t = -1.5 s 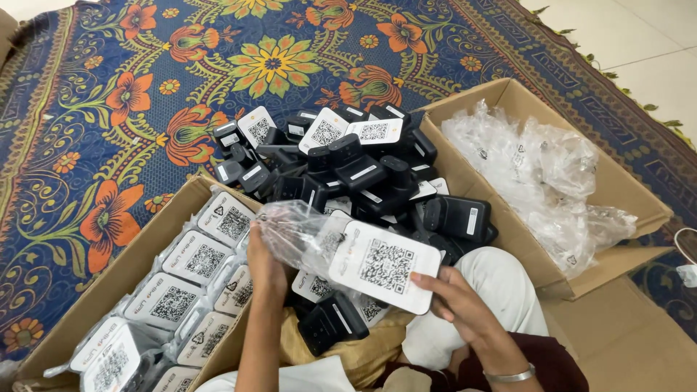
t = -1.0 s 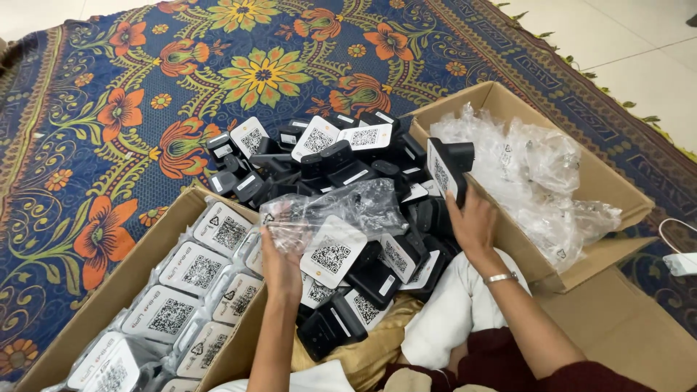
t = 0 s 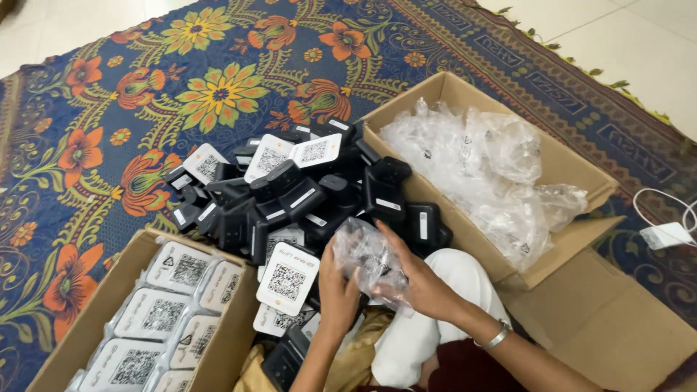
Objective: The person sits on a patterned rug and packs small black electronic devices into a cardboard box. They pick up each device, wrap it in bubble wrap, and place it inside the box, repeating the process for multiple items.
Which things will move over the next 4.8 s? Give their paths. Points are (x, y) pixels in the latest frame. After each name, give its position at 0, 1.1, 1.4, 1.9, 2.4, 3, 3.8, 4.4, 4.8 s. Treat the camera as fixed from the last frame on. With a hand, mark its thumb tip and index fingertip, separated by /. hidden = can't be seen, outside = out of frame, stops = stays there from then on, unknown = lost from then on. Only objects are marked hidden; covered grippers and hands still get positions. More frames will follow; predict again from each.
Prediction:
clear plastic bag: (368, 259) (475, 195) (476, 194) (476, 190) hidden hidden hidden hidden hidden
black QR code device: outside outside outside outside outside outside outside (254, 272) (287, 263)
clear plastic bag: outside outside outside outside outside outside outside (262, 286) (292, 276)
left hand: (357, 269)/(350, 242) (485, 215)/(475, 195) (483, 214)/(473, 195) (477, 217)/(473, 191) (329, 221)/(315, 194) (115, 329)/(55, 343) (133, 363)/outside (254, 282)/(219, 244) (262, 271)/(267, 246)
right hand: (370, 289)/(377, 224) (471, 189)/(476, 171) (473, 189)/(478, 171) (478, 196)/(483, 172) (347, 222)/(341, 196) (155, 372)/(139, 361) (147, 391)/(132, 370) (321, 315)/(326, 282) (370, 303)/(356, 301)

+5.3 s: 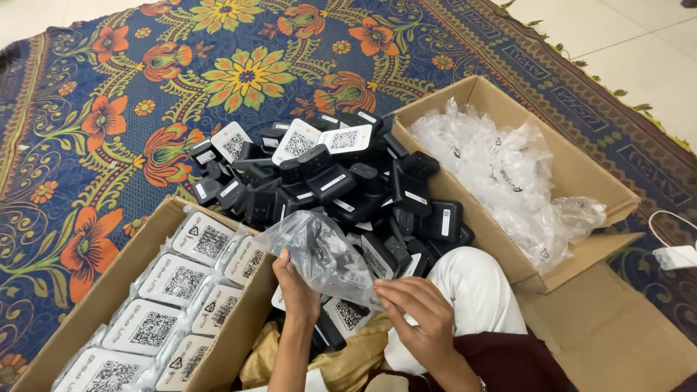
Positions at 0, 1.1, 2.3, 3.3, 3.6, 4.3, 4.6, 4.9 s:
black QR code device: (316, 253) (329, 269) (246, 140) (273, 153) stops
clear plastic bag: (321, 258) (326, 272) (221, 216) (292, 247) (408, 233) (497, 195) (480, 195) (482, 192)
left hand: (283, 251)/(307, 233) (285, 260)/(314, 242) (192, 258)/(195, 255) (251, 248)/(249, 227) (385, 234)/(386, 202) (479, 208)/(462, 206) stops
right hand: (383, 297)/(382, 287) (357, 321)/(367, 278) (257, 155)/(245, 136) (302, 227)/(285, 182) (416, 261)/(389, 224) (481, 210)/(475, 187) (469, 226)/(464, 219) (475, 230)/(468, 213)

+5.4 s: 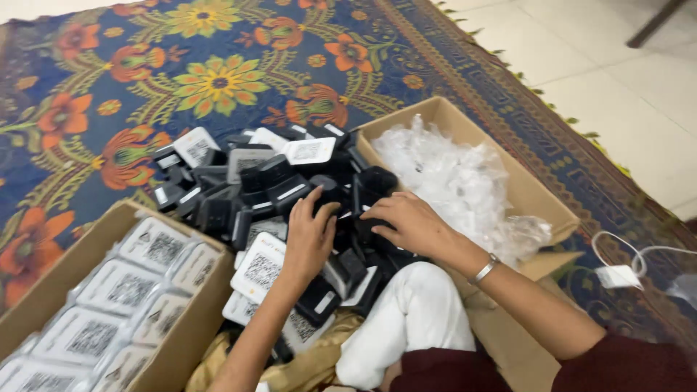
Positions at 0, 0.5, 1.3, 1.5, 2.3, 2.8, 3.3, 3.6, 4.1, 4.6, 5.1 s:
black QR code device: (196, 267) (196, 267) (182, 274) (178, 276) (254, 284) (243, 274) (242, 278) (237, 276) (237, 278) (259, 281) (259, 281)
clear plastic bag: (194, 265) (194, 265) (178, 273) (174, 275) (255, 275) (261, 274) (252, 281) (245, 279) (249, 284) (270, 289) (268, 285)
left hand: (334, 219)/(335, 204) (169, 270)/(146, 263) (161, 271)/(152, 262) (160, 267)/(145, 260) (226, 267)/(250, 253) (200, 275)/(221, 255) (195, 284)/(220, 258) (187, 290)/(213, 258) (183, 294)/(208, 261) (207, 288)/(236, 261) (207, 292)/(233, 265)
right hand: (376, 232)/(367, 217) (195, 288)/(183, 280) (216, 275)/(182, 261) (213, 271)/(182, 261) (292, 311)/(304, 257) (320, 304)/(325, 304) (314, 318)/(313, 305) (322, 315)/(326, 309) (322, 309)/(325, 283) (330, 301)/(323, 305) (338, 304)/(325, 287)

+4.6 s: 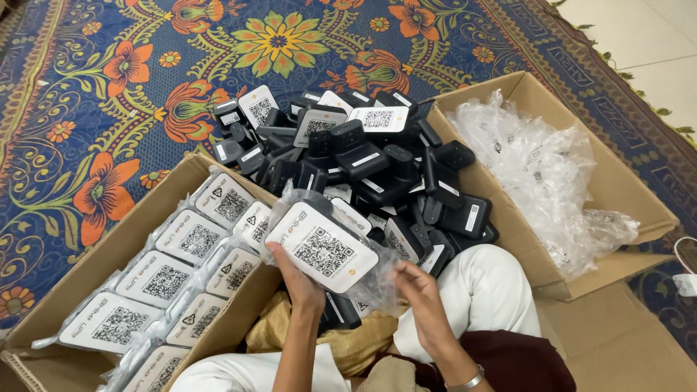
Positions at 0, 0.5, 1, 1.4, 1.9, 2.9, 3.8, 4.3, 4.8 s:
black QR code device: (320, 246) (320, 246) (312, 241) (318, 244) (354, 269) (230, 114) (249, 134) (239, 141) (239, 141)
clear plastic bag: (332, 256) (331, 251) (328, 247) (330, 251) (339, 257) (236, 226) (271, 199) (300, 215) (464, 168)
left hand: (270, 247)/(295, 223) (270, 250)/(292, 227) (259, 250)/(285, 223) (264, 250)/(289, 224) (295, 242)/(318, 226) (203, 247)/(217, 243) (260, 211)/(261, 203) (290, 224)/(274, 194) (467, 247)/(464, 207)
right hand: (392, 276)/(384, 279) (404, 280)/(388, 261) (397, 279)/(396, 275) (406, 273)/(384, 263) (370, 295)/(371, 271) (249, 133)/(246, 122) (258, 148)/(251, 143) (319, 211)/(306, 164) (495, 190)/(492, 168)

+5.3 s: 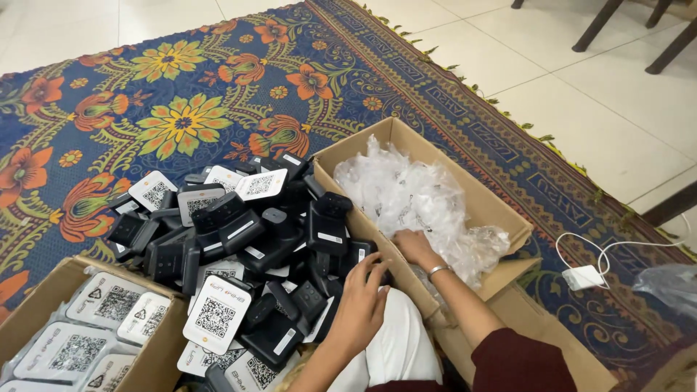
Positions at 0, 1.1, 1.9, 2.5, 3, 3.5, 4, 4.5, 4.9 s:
black QR code device: (109, 373) (109, 373) (89, 365) (141, 327) (178, 329) (185, 330) (195, 326) (205, 329) (230, 332)
clear plastic bag: (107, 370) (107, 370) (90, 361) (145, 323) (189, 324) (194, 325) (201, 321) (216, 323) (220, 330)
left hand: (384, 292)/(387, 261) (118, 346)/(92, 336) (116, 367)/(73, 357) (91, 346)/(130, 320) (128, 339)/(155, 316) (127, 336)/(160, 314) (128, 333)/(163, 311) (137, 329)/(177, 309) (158, 324)/(197, 313)
right hand: (393, 248)/(391, 246) (172, 316)/(164, 311) (111, 366)/(98, 345) (170, 338)/(176, 304) (255, 313)/(262, 301) (279, 295)/(266, 306) (254, 318)/(245, 309) (249, 339)/(248, 307) (245, 345)/(251, 325)

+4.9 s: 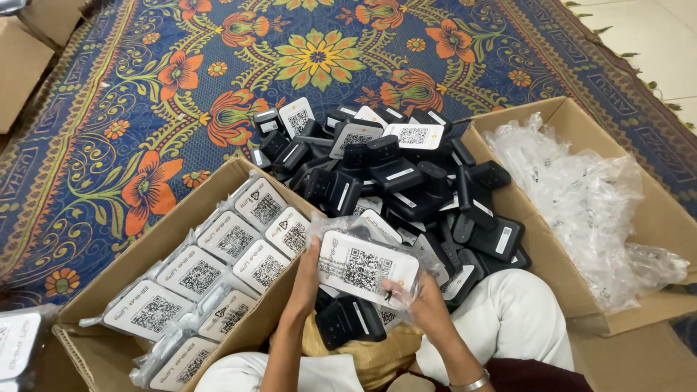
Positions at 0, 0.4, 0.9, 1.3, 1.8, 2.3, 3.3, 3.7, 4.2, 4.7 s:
black QR code device: (367, 269) (401, 221) (342, 149) (339, 147) (322, 171) stops
clear plastic bag: (362, 265) (316, 237) (279, 208) (279, 207) (338, 251) (592, 138) (568, 188) (568, 188) hidden hidden
left hand: (314, 240)/(336, 242) (264, 240)/(291, 238) (223, 243)/(245, 232) (241, 229)/(243, 215) (322, 246)/(342, 232) (447, 270)/(451, 242) (485, 261)/(491, 235) (362, 236)/(364, 211) (251, 274)/(226, 264) (232, 274)/(233, 267)
right hand: (386, 285)/(388, 269) (427, 229)/(416, 224) (348, 170)/(338, 152) (344, 162)/(342, 147) (348, 270)/(334, 208) (566, 172)/(584, 145) (536, 241)/(523, 224) (464, 224)/(457, 206) (265, 266)/(261, 259) (253, 276)/(265, 273)

